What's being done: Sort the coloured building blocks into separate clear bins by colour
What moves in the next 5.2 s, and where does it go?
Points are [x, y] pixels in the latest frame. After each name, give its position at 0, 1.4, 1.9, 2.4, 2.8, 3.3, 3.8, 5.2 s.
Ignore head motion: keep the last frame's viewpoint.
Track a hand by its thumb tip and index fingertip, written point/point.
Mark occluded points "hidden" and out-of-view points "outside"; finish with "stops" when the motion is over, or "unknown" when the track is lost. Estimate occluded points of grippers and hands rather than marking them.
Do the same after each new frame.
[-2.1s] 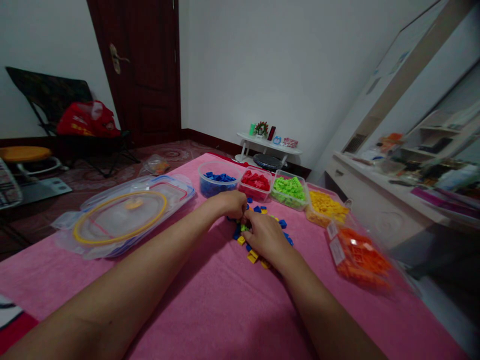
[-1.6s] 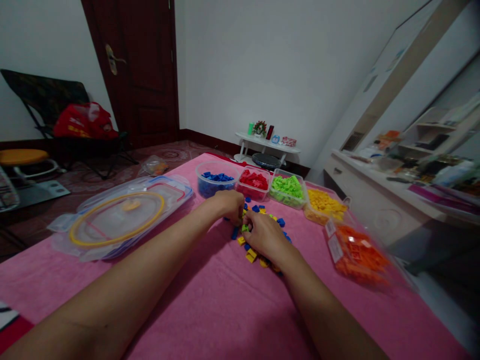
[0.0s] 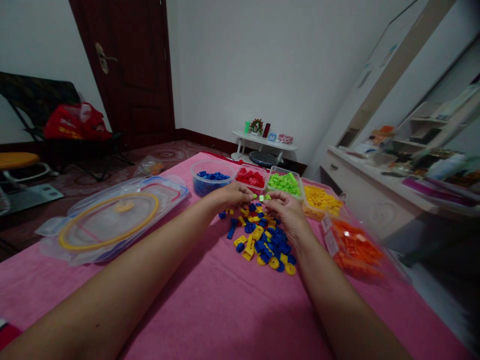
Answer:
bunch of blue blocks: hidden hidden hidden hidden [276, 209] [272, 207] [263, 207] hidden
left hand: [253, 199]/[255, 203] [298, 160]/[293, 164] [260, 207]/[266, 204] [253, 205]/[257, 202] [267, 198]/[270, 199] [267, 188]/[275, 203] [269, 188]/[280, 202] [248, 219]/[257, 220]
right hand: [264, 201]/[268, 196] [344, 173]/[338, 170] [280, 223]/[272, 214] [283, 231]/[279, 223] [287, 221]/[283, 214] [285, 211]/[278, 203] [279, 203]/[265, 195] [269, 220]/[264, 216]

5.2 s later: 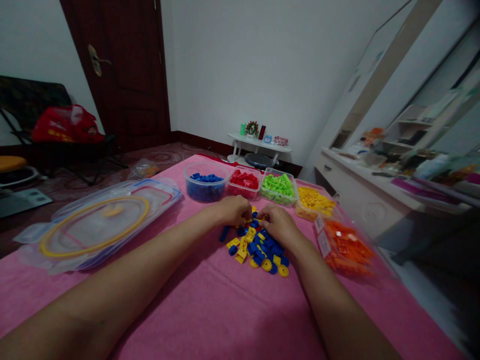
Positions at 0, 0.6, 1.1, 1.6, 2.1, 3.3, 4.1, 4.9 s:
pile of blue and yellow blocks: [258, 245] [258, 245] [258, 245] [258, 245] [258, 245] [255, 241] [246, 232] [241, 237]
bunch of yellow blocks: hidden hidden [252, 209] [260, 197] [269, 200] hidden hidden hidden
left hand: [242, 221]/[250, 222] [248, 242]/[253, 241] [249, 214]/[251, 214] [258, 200]/[257, 200] [269, 200]/[272, 198] [263, 223]/[261, 216] [254, 211]/[259, 205] [251, 209]/[256, 206]
right hand: [262, 222]/[258, 218] [268, 211]/[262, 209] [263, 204]/[256, 200] [266, 197]/[265, 195] [271, 185]/[267, 192] [309, 172]/[317, 169] [264, 236]/[277, 216] [262, 215]/[259, 212]

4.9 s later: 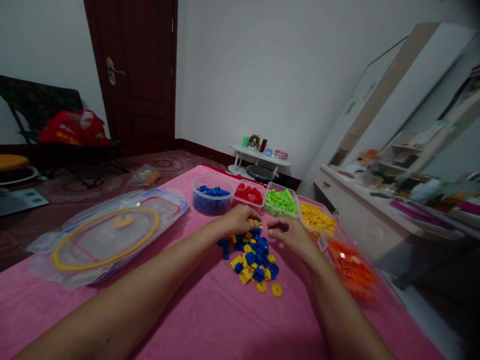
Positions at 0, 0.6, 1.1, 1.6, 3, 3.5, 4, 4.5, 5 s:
bunch of blue blocks: hidden [270, 241] [277, 232] [267, 221] hidden hidden hidden hidden hidden
bunch of yellow blocks: hidden hidden hidden hidden hidden hidden [269, 211] [272, 222] [298, 219]
left hand: [257, 225]/[261, 222] [260, 249]/[264, 242] [275, 227]/[271, 228] [262, 207]/[268, 216] [241, 195]/[243, 191] [246, 230]/[251, 226] [265, 210]/[270, 202] [269, 218]/[278, 219] [258, 218]/[263, 215]
right hand: [268, 233]/[265, 229] [273, 247]/[266, 239] [280, 238]/[274, 232] [279, 226]/[273, 216] [276, 246]/[272, 238] [279, 259]/[272, 257] [273, 223]/[270, 215] [274, 217]/[274, 214] [307, 211]/[299, 208]

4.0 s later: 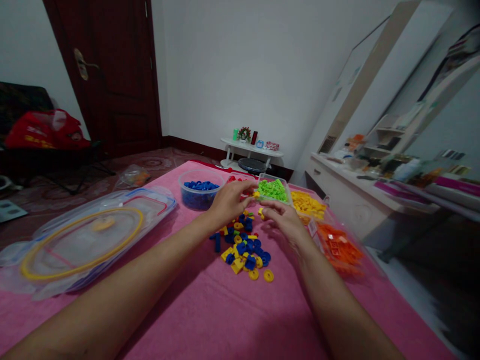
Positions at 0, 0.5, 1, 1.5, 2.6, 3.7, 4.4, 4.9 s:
pile of blue and yellow blocks: [241, 246] [241, 246] [241, 246] [241, 246] [240, 257] [236, 271] stops
bunch of yellow blocks: [258, 201] [261, 211] [287, 207] hidden hidden hidden hidden hidden
bunch of blue blocks: hidden hidden hidden hidden hidden [234, 213] [240, 219] [240, 221]
left hand: [254, 199]/[258, 192] [258, 207]/[267, 207] [248, 209]/[253, 205] [246, 215]/[251, 212] [239, 214]/[240, 221] [239, 218]/[239, 211] [237, 206]/[238, 209] [241, 200]/[252, 216]
right hand: [263, 212]/[260, 205] [263, 206]/[262, 203] [296, 198]/[289, 195] [319, 172]/[310, 175] [255, 218]/[249, 217] [253, 235]/[249, 224] [254, 231]/[249, 223] [244, 220]/[245, 206]

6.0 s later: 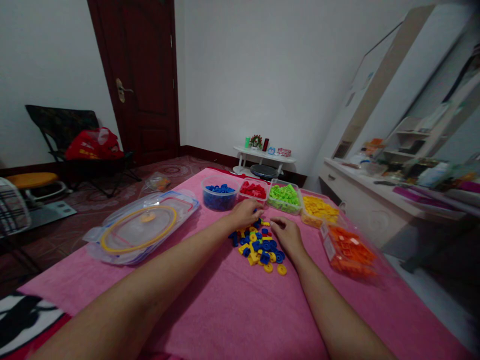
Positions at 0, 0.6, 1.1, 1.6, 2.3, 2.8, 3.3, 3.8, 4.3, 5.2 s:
pile of blue and yellow blocks: [258, 245] [266, 250] [250, 227] [256, 235] stops
bunch of blue blocks: hidden hidden hidden hidden hidden hidden [281, 221] [249, 213] [260, 219] hidden
left hand: [264, 212]/[266, 212] [280, 250]/[283, 237] [279, 246]/[283, 238] [253, 213]/[252, 215] [257, 232]/[257, 227] [254, 233]/[258, 227] [259, 219]/[262, 217] [251, 203]/[258, 208] [256, 199]/[266, 213] [235, 182]/[237, 177]
right hand: [271, 222]/[269, 219] [276, 219]/[274, 221] [277, 219]/[276, 223] [273, 221]/[274, 224] [272, 235]/[270, 233] [275, 229]/[274, 228] [279, 228]/[275, 226] [274, 248]/[268, 242] [266, 217]/[264, 204] [274, 215]/[271, 214]

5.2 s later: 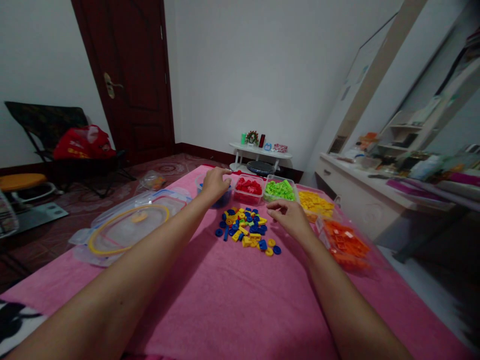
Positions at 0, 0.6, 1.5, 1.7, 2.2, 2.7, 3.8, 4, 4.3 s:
bunch of blue blocks: hidden hidden [244, 205] [244, 213] [252, 214] [239, 187] hidden hidden hidden
left hand: [229, 178]/[231, 173] [247, 221]/[254, 218] [250, 211]/[249, 207] [252, 207]/[250, 205] [252, 196]/[257, 206] [246, 179]/[248, 182] [253, 207]/[258, 208] [245, 211]/[247, 210] [239, 221]/[240, 219]
right hand: [268, 210]/[266, 209] [263, 224]/[257, 223] [256, 231]/[255, 225] [256, 231]/[254, 224] [262, 218]/[259, 215] [266, 201]/[264, 197] [271, 222]/[263, 219] [271, 231]/[265, 230] [266, 224]/[260, 217]

